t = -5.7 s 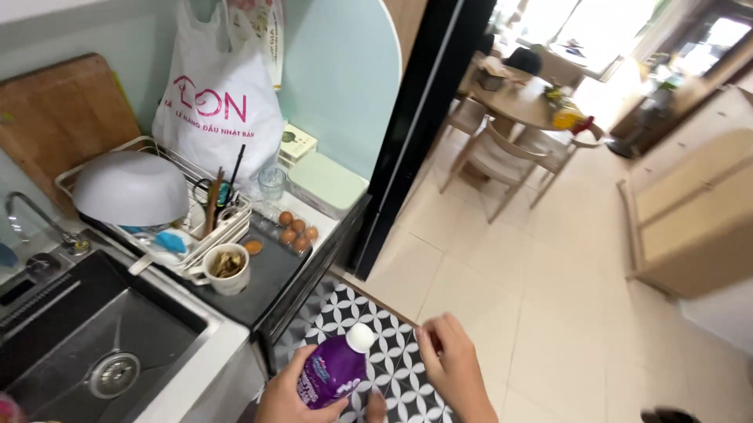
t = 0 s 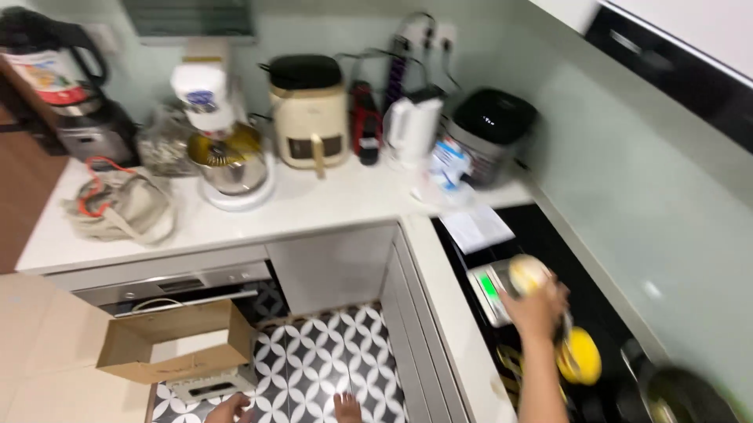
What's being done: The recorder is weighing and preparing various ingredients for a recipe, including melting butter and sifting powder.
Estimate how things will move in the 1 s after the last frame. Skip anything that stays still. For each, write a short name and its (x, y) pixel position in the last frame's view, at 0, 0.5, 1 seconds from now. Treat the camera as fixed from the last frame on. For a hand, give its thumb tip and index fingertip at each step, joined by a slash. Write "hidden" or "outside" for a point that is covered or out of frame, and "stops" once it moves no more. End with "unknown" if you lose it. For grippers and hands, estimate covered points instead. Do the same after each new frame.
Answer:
small bowl of butter: (528, 276) (456, 225) (378, 170)
left hand: (257, 393)/(252, 383) (187, 182)/(181, 177) outside

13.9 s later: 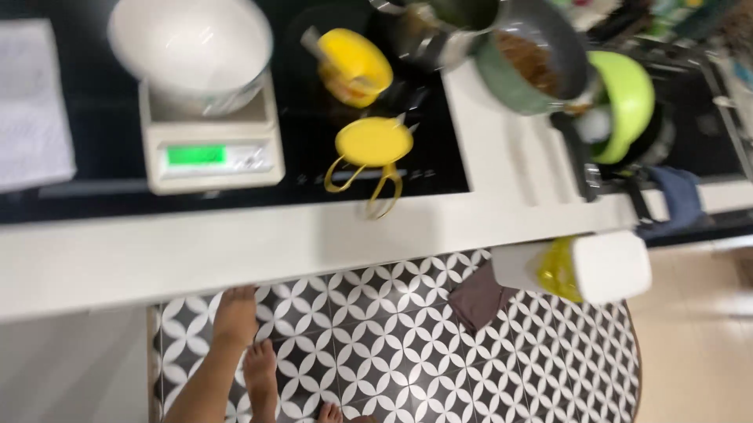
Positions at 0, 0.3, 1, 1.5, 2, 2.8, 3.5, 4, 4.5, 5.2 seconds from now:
grey drawer with wire rack: (318, 280) (247, 298) (244, 369) (217, 359) (217, 359) (217, 359) (217, 359) (217, 359) hidden hidden
glass lid with pale green rim: hidden hidden (208, 348) (203, 361) (124, 380) (158, 358) (98, 391) hidden hidden hidden
metal sieve with red handle: hidden hidden (184, 363) (184, 363) (161, 366) hidden hidden hidden outside outside
left hand: (247, 314)/(250, 287) (247, 322)/(246, 294) (248, 402)/(243, 399) (225, 374)/(214, 363) (154, 407)/(147, 404) (211, 363)/(197, 361) unknown

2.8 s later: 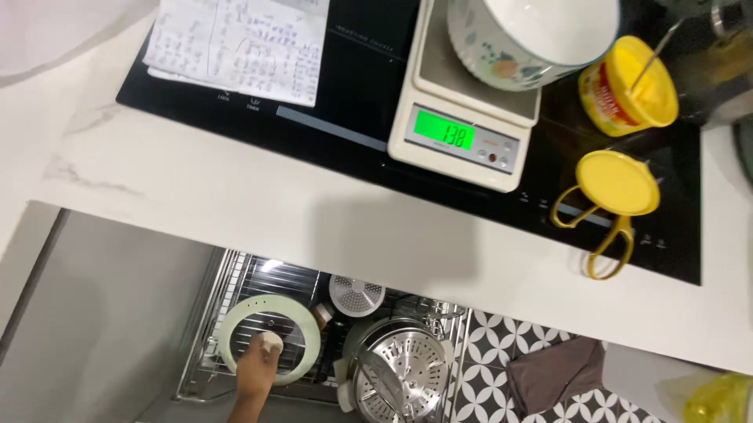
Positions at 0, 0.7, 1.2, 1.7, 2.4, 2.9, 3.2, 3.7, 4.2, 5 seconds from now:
glass lid with pale green rim: (269, 340) (275, 405) hidden hidden hidden hidden hidden hidden hidden hidden

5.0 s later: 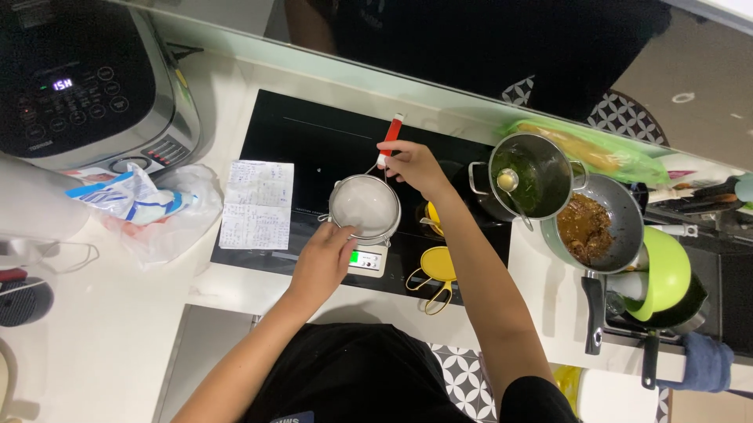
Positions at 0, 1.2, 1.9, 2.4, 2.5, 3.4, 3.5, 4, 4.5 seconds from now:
left hand: (355, 244)/(357, 229) (345, 239)/(344, 219) (343, 189)/(349, 179) (346, 193)/(348, 177) (347, 193)/(347, 177) (359, 194)/(353, 174) (356, 193)/(344, 174) (343, 228)/(334, 224) (343, 254)/(340, 248)
right hand: (388, 162)/(379, 147) (410, 162)/(409, 156) (423, 297)/(436, 269) (440, 289)/(452, 277) (438, 286)/(457, 274) (410, 283)/(420, 263) (410, 282)/(419, 264) (415, 279)/(427, 265) (419, 276)/(429, 266)

